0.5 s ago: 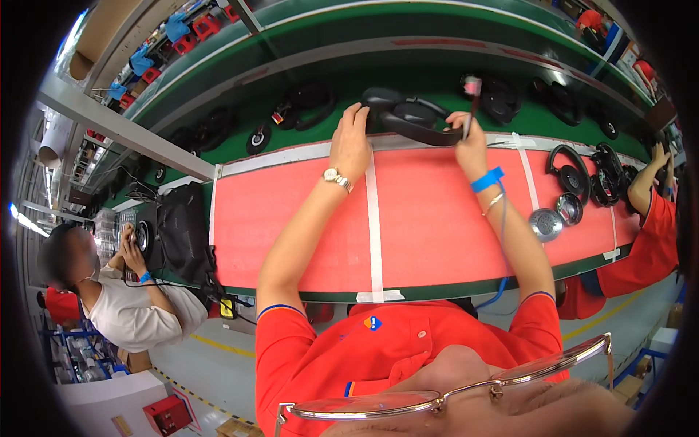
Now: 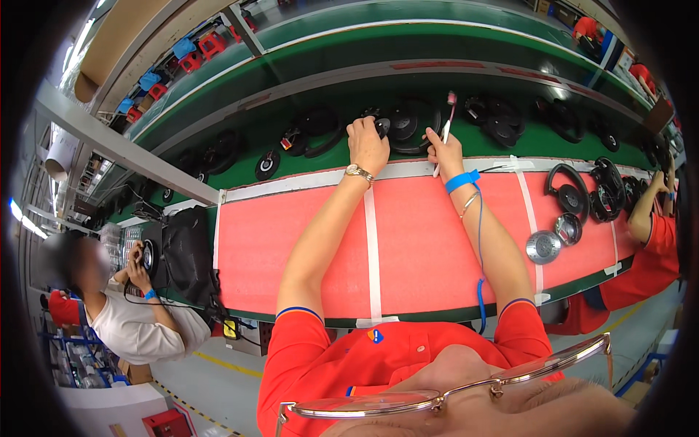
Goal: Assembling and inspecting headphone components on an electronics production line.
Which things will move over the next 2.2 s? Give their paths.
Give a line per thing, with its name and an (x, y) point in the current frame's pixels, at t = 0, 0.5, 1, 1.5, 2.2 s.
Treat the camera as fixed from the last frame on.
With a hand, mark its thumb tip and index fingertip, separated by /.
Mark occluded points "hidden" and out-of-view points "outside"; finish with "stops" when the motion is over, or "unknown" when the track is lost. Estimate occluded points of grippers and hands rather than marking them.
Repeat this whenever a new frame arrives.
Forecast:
black over-ear headphones: (313, 132) (313, 132) (313, 132) (313, 132) (349, 128)
round black speaker disc: (268, 165) (268, 165) (279, 154) hidden hidden
left hand: (382, 135)/(373, 118) (398, 128)/(381, 108) (289, 161)/(273, 145) (303, 142)/(293, 129) (327, 149)/(327, 143)
right hand: (427, 129)/(428, 138) (441, 133)/(446, 122) (439, 132)/(437, 126) (437, 132)/(434, 127) (424, 132)/(421, 133)

